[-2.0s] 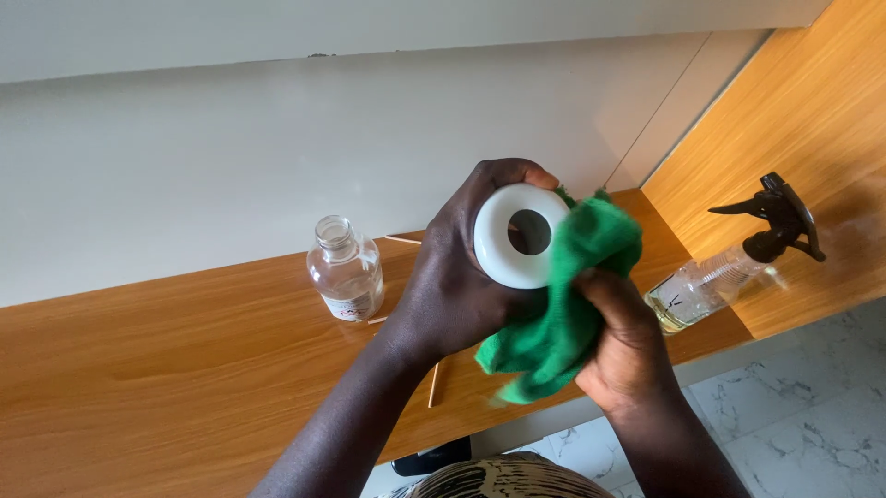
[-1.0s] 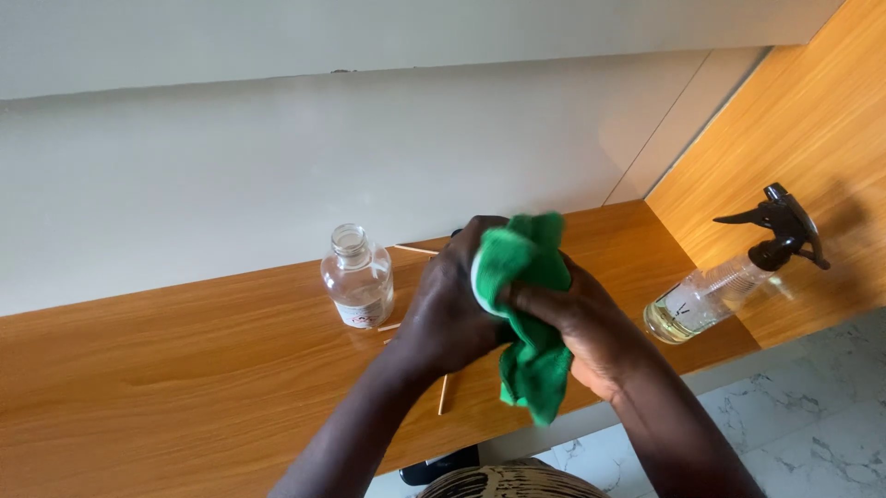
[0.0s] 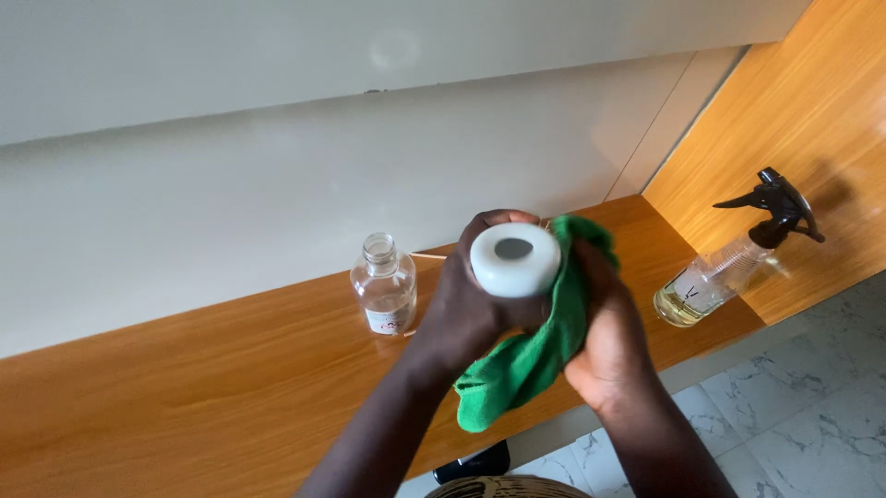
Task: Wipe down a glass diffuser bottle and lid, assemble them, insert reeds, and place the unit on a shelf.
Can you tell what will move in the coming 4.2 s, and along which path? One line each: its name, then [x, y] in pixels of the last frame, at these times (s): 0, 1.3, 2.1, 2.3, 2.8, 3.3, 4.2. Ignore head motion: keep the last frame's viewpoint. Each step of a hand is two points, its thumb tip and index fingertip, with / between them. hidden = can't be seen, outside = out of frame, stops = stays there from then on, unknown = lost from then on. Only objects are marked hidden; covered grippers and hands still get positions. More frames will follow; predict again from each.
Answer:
white diffuser lid: [515, 260] [501, 280] [524, 251] [523, 248] [522, 268] hidden hidden
green cloth: [543, 335] [556, 266] [568, 266] [562, 252] [560, 292] [582, 280] [544, 294]
left hand: [548, 309]/[524, 226] [466, 207]/[538, 206] [511, 204]/[539, 214] [518, 211]/[543, 216] [491, 175]/[499, 227] [517, 237]/[504, 225] [473, 248]/[530, 257]
right hand: [580, 246]/[533, 235] [539, 237]/[524, 219] [591, 207]/[605, 162] [597, 199]/[559, 179] [580, 231]/[556, 231] [576, 205]/[576, 220] [530, 274]/[538, 266]

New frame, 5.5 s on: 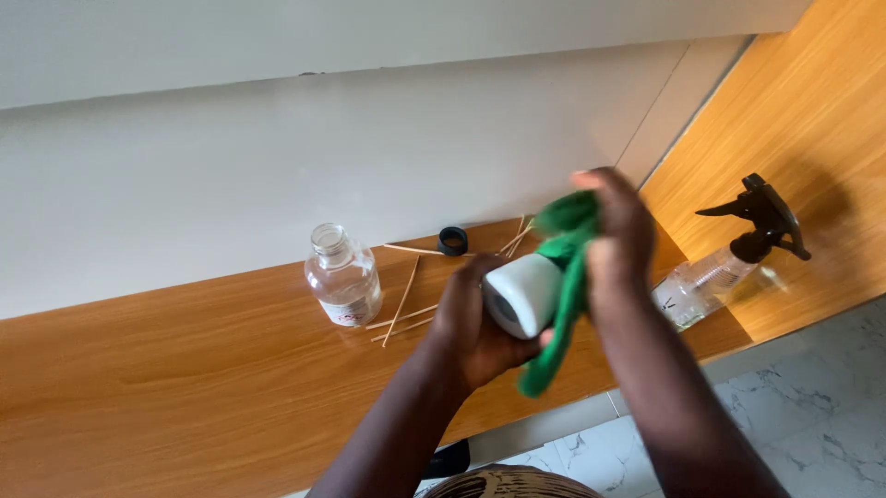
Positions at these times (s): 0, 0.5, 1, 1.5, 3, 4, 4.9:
white diffuser lid: [522, 296] [522, 275] [505, 256] [508, 262] [382, 329] [320, 353] [290, 302]
green cloth: [563, 277] [662, 254] [552, 275] [501, 386] [529, 276] stops
black collar ring: [453, 241] [453, 241] [453, 241] [453, 241] [453, 241] [465, 240] [353, 218]
left hand: [500, 256]/[545, 265] [497, 212]/[515, 229] [495, 182]/[531, 202] [519, 213]/[526, 236] [333, 318]/[366, 304] [321, 340]/[342, 323] [325, 322]/[269, 276]
right hand: [585, 169]/[580, 185] [800, 157]/[731, 162] [567, 298]/[550, 259] [548, 294]/[520, 278] [395, 344]/[419, 299] [455, 251]/[464, 237] [340, 246]/[344, 193]

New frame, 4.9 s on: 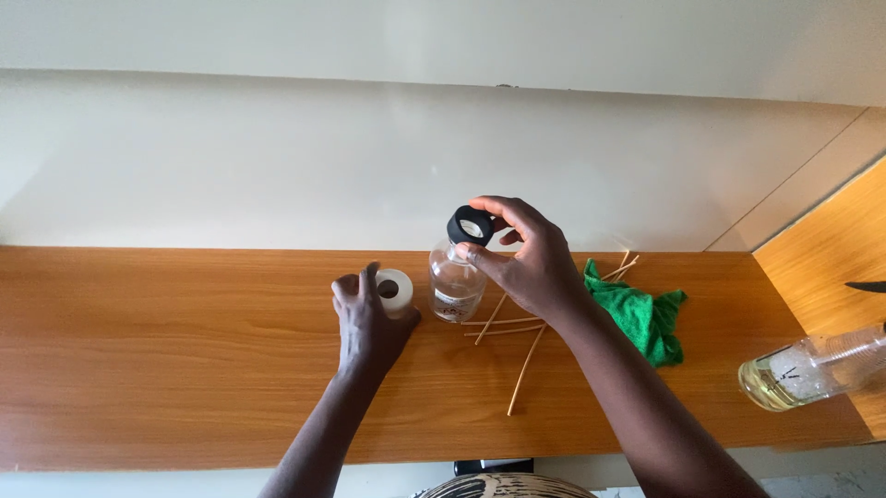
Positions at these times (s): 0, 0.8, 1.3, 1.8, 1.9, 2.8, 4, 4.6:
black collar ring: [471, 227] [471, 236] [460, 241] [447, 237] [444, 234] [447, 248] [467, 246] [462, 247]
left hand: [412, 317]/[373, 264] [457, 214]/[470, 201] [440, 216]/[460, 213] [425, 209]/[452, 208] [417, 206]/[449, 205] [425, 231]/[439, 224] [458, 260]/[433, 228] [406, 310]/[369, 269]
right hand: [460, 250]/[471, 204] [477, 218]/[467, 206] [472, 220]/[458, 214] [470, 217]/[455, 206] [470, 214]/[454, 202] [470, 231]/[465, 220] [479, 260]/[484, 225] [477, 310]/[494, 258]

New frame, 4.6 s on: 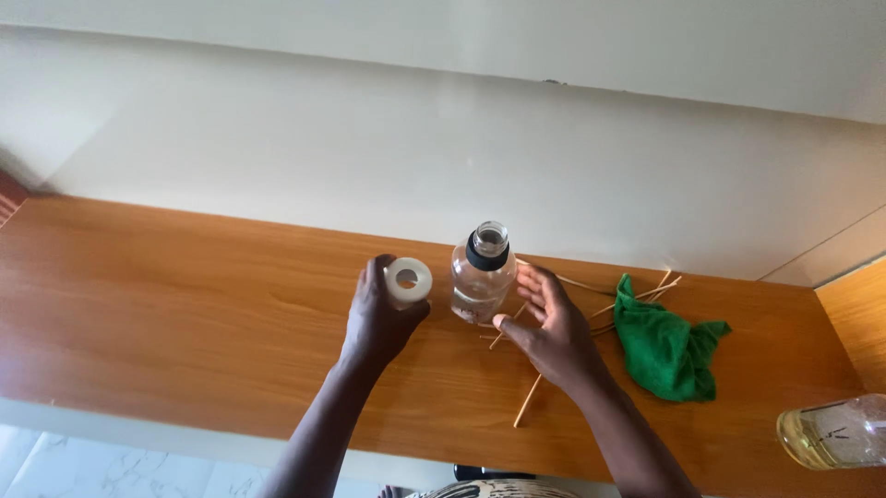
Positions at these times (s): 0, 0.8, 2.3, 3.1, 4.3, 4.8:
white diffuser lid: [407, 281] [582, 300] [578, 312] [576, 309] [592, 226] [567, 234]
clear glass diffuser bottle: [482, 277] [482, 277] [503, 304] [501, 306] [547, 354] [524, 334]
black collar ring: [487, 252] [487, 252] [539, 305] [537, 305] [578, 260] [548, 265]
left hand: [425, 307]/[393, 261] [495, 325]/[431, 234] [479, 353]/[492, 262] [477, 357]/[492, 264] [525, 310]/[588, 340] [552, 343]/[520, 317]
right hand: [497, 319]/[522, 266] [610, 283]/[560, 288] [573, 359]/[573, 296] [573, 349]/[561, 280] [608, 209]/[568, 179] [533, 214]/[538, 201]

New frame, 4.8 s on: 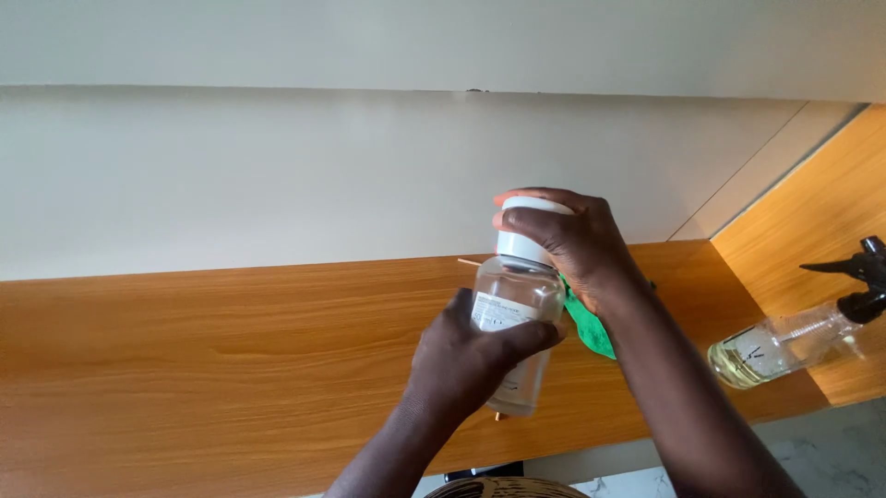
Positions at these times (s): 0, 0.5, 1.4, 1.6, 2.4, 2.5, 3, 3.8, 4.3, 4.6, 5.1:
white diffuser lid: [532, 231] [591, 231] [544, 238] [573, 236] [524, 283] [512, 286] [485, 295] [536, 252] [446, 238] [446, 254] [446, 254]
clear glass diffuser bottle: [514, 332] [556, 357] [514, 337] [528, 356] [491, 339] [481, 334] [446, 331] [496, 311] [437, 282] [445, 303] [445, 303]
black collar ring: [525, 263] [574, 267] [531, 268] [560, 271] hidden hidden hidden hidden hidden hidden hidden
short reed stick: [471, 261] [471, 261] [471, 261] [471, 261] [471, 261] [471, 261] [471, 261] [471, 261] [471, 261] [565, 271] [661, 228]
left hand: [550, 335]/[506, 317] [547, 324]/[579, 326] [543, 343]/[504, 316] [516, 315]/[562, 318] [513, 383]/[466, 332] [502, 384]/[462, 323] [458, 385]/[440, 298] [513, 364]/[489, 292] [464, 306]/[400, 263] [472, 312]/[399, 268] [472, 319]/[393, 273]
right hand: [507, 218]/[502, 205] [619, 180]/[545, 186] [543, 189]/[514, 214] [644, 160]/[525, 189] [501, 235]/[506, 250] [500, 232]/[502, 260] [474, 318]/[507, 245] [492, 273]/[521, 215] [555, 283]/[557, 274] [534, 275]/[535, 270] [563, 239]/[557, 236]

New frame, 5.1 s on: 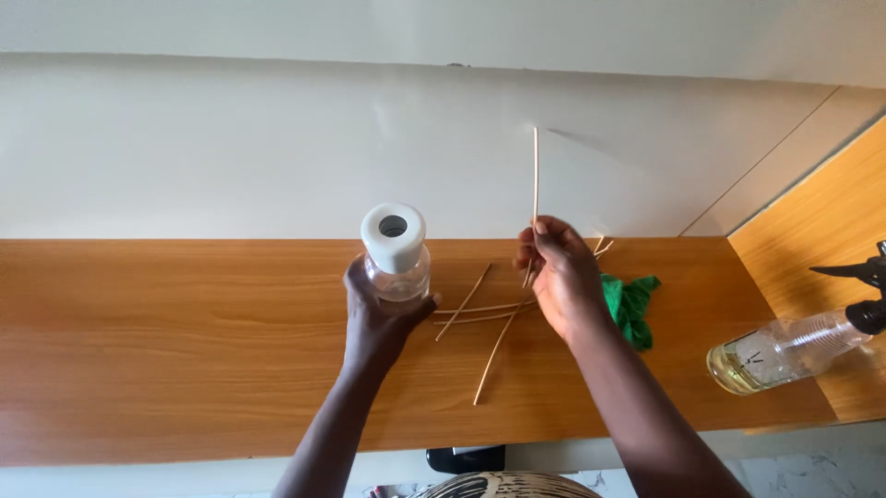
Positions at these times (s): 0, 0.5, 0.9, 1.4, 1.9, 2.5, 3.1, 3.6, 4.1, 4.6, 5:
short reed stick: [536, 205] [411, 251] [365, 243] [351, 235] [315, 171] [309, 140] hidden hidden hidden hidden hidden
long reed stick: [516, 311] [516, 311] [516, 311] [516, 311] [516, 311] [516, 311] [516, 311] [508, 301] [606, 153] [529, 111] [536, 112]
left hand: [438, 301]/[365, 251] [403, 234]/[377, 219] [391, 216]/[382, 212] [400, 204]/[397, 208] [365, 160]/[328, 141] [341, 131]/[326, 65] [420, 214]/[394, 184] [420, 223]/[397, 195] [429, 228]/[403, 198] [425, 242]/[403, 196] [425, 239]/[401, 194]
right hand: [539, 228]/[534, 224] [481, 276]/[472, 271] [445, 268]/[440, 256] [455, 263]/[450, 251] [426, 225]/[425, 215] [391, 209]/[386, 194] [496, 237]/[502, 227] [512, 301]/[514, 295] [593, 168]/[598, 159] [541, 119]/[550, 105] [546, 120]/[561, 115]

